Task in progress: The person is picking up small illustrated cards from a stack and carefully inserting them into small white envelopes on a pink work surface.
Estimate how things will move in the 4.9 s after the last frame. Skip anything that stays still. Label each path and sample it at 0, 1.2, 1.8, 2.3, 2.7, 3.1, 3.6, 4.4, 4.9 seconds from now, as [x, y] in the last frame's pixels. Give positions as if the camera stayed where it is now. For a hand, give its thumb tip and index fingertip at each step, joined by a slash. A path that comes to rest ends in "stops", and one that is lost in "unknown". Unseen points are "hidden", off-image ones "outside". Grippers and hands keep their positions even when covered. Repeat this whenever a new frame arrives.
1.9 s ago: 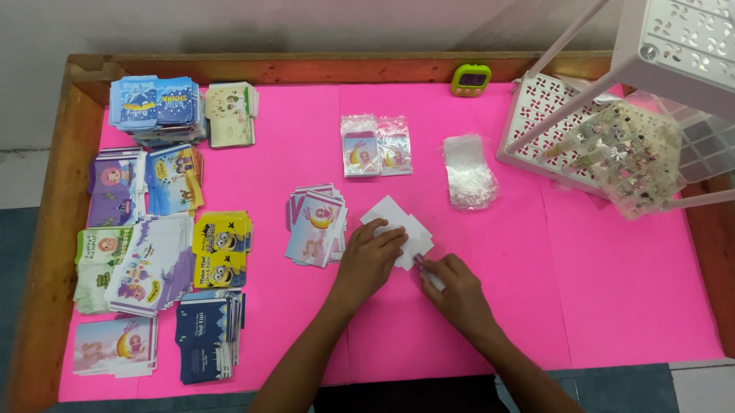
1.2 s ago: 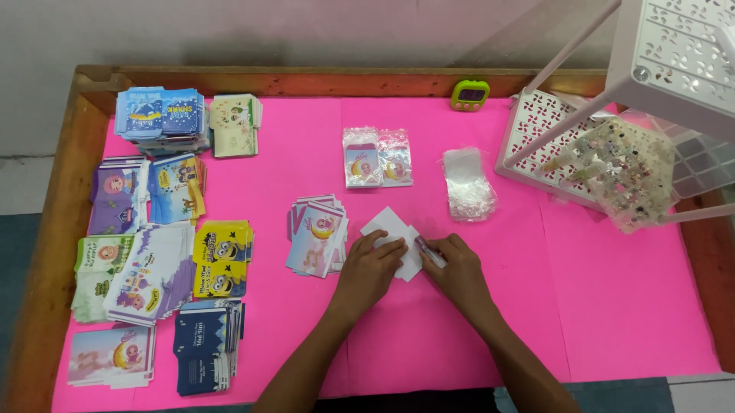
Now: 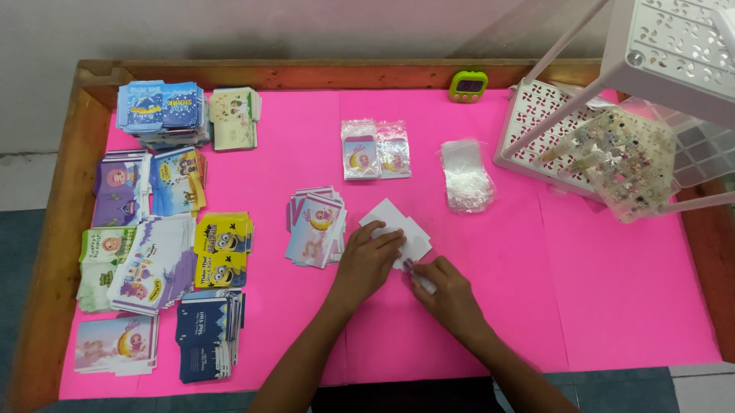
purple glue stick: [419, 276] [433, 262] [419, 281] [417, 231] [418, 231] [427, 265] [427, 269] [428, 246] [433, 257]
right hand: [415, 280]/[415, 269] [421, 275]/[422, 264] [413, 287]/[414, 276] [409, 237]/[414, 225] [409, 236]/[414, 224] [425, 271]/[425, 260] [422, 275]/[422, 264] [420, 254]/[426, 241] [428, 263]/[431, 251]

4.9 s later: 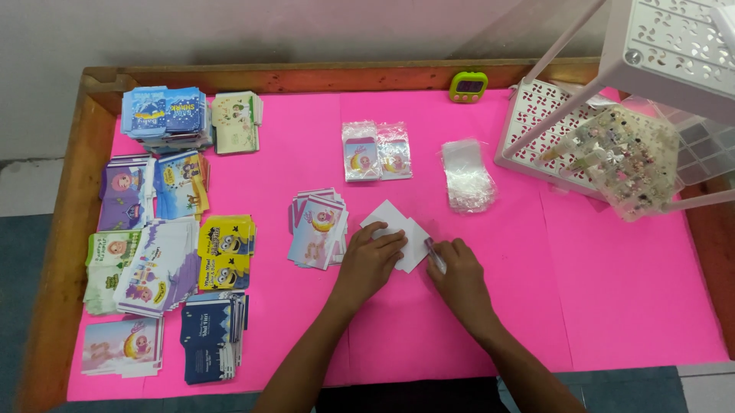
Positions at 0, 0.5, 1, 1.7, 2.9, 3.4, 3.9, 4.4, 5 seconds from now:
purple glue stick: [435, 256] [436, 261] [424, 236] [437, 261] [424, 229] [422, 277] [431, 265] [426, 236] [427, 266]
right hand: [431, 262]/[434, 250] [429, 267]/[433, 255] [416, 245]/[422, 231] [427, 270]/[435, 257] [416, 238]/[421, 224] [418, 286]/[418, 272] [425, 272]/[427, 259] [419, 245]/[423, 232] [422, 273]/[424, 262]

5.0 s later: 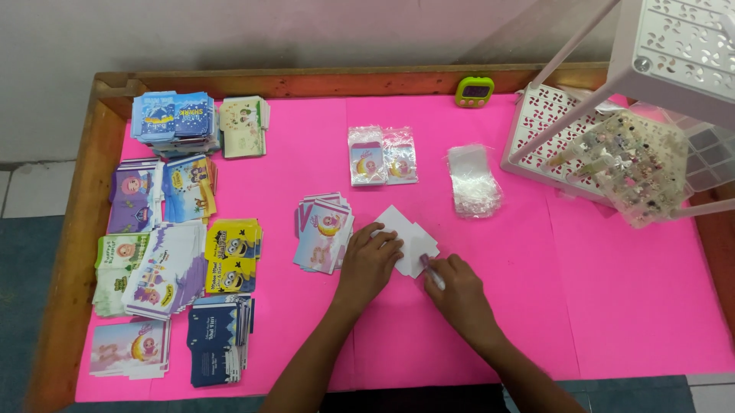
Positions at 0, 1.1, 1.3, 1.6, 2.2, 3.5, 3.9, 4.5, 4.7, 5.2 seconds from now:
purple glue stick: [432, 271] [432, 244] [436, 268] [438, 270] [438, 251] [507, 225] [518, 221] stops
left hand: [401, 252]/[402, 243] [402, 252]/[402, 243] [402, 252]/[402, 243] [402, 252]/[402, 243] [402, 253]/[403, 244] [391, 256]/[409, 248] [390, 255]/[409, 247] [393, 255]/[410, 248] [393, 255]/[410, 247] [417, 293]/[413, 249]
right hand: [426, 278]/[429, 266] [423, 249]/[431, 239] [429, 275]/[432, 265] [431, 277]/[435, 265] [429, 257]/[434, 246] [495, 229]/[515, 220] [503, 222]/[521, 213] [477, 237]/[485, 229] [448, 221]/[457, 197] [453, 221]/[455, 204]

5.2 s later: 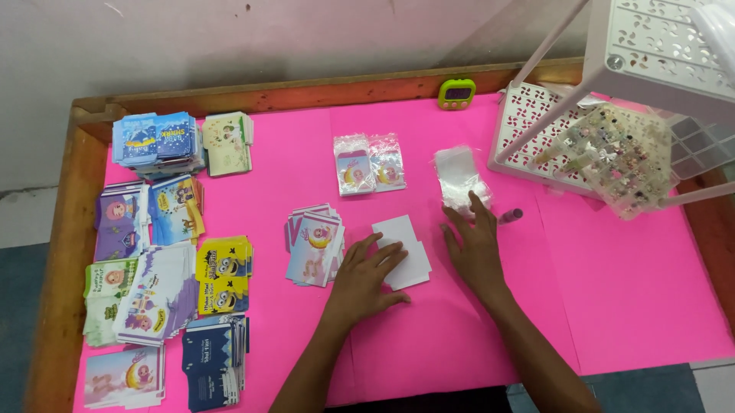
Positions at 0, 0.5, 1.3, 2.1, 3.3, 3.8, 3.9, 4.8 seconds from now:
left hand: [410, 299]/[405, 254] [401, 282]/[397, 269] [396, 277]/[401, 275] [397, 276]/[404, 273] [384, 284]/[400, 275] stops
right hand: [443, 224]/[445, 207] [418, 274]/[420, 270] [416, 270]/[420, 267] [414, 268]/[422, 266] [412, 277]/[421, 293] [394, 283]/[406, 299] [398, 285]/[408, 299] [433, 272]/[441, 286]

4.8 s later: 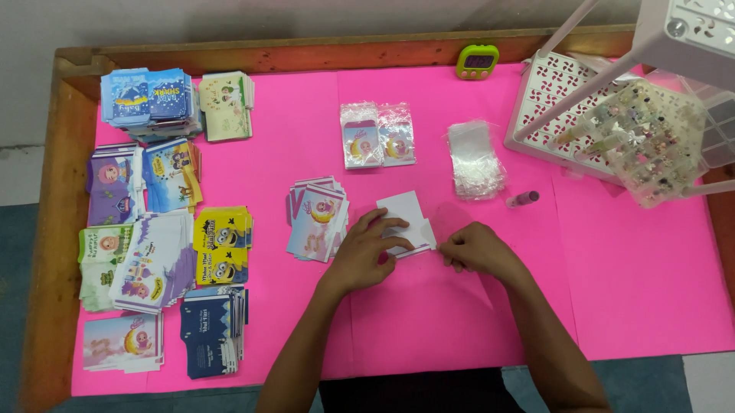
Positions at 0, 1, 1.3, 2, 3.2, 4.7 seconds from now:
white paper envelope blank: [405, 225] [406, 225] [405, 225] [404, 226] [403, 237] [397, 237]
left hand: [389, 261]/[407, 250] [387, 261]/[407, 249] [388, 261]/[407, 247] [388, 261]/[407, 240] [403, 246]/[405, 234] [409, 226]/[412, 216]
right hand: [443, 250]/[450, 265] [441, 251]/[451, 266] [416, 257]/[426, 272] [439, 251]/[448, 266] [427, 232]/[438, 201] [430, 224]/[423, 216]

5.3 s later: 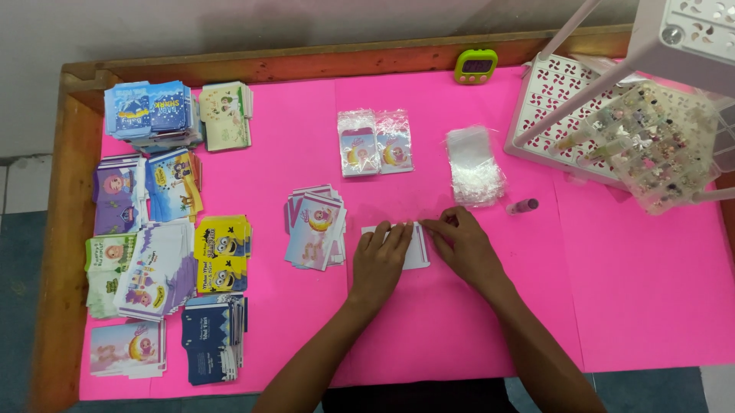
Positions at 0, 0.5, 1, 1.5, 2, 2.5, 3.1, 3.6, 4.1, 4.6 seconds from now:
right hand: [434, 233]/[424, 224] [434, 233]/[417, 225] [435, 234]/[418, 224] [438, 232]/[424, 227] [434, 215]/[437, 218] [406, 226]/[417, 230] [424, 224]/[438, 229] [437, 223]/[444, 228] [425, 240]/[426, 222] [424, 244]/[423, 225]

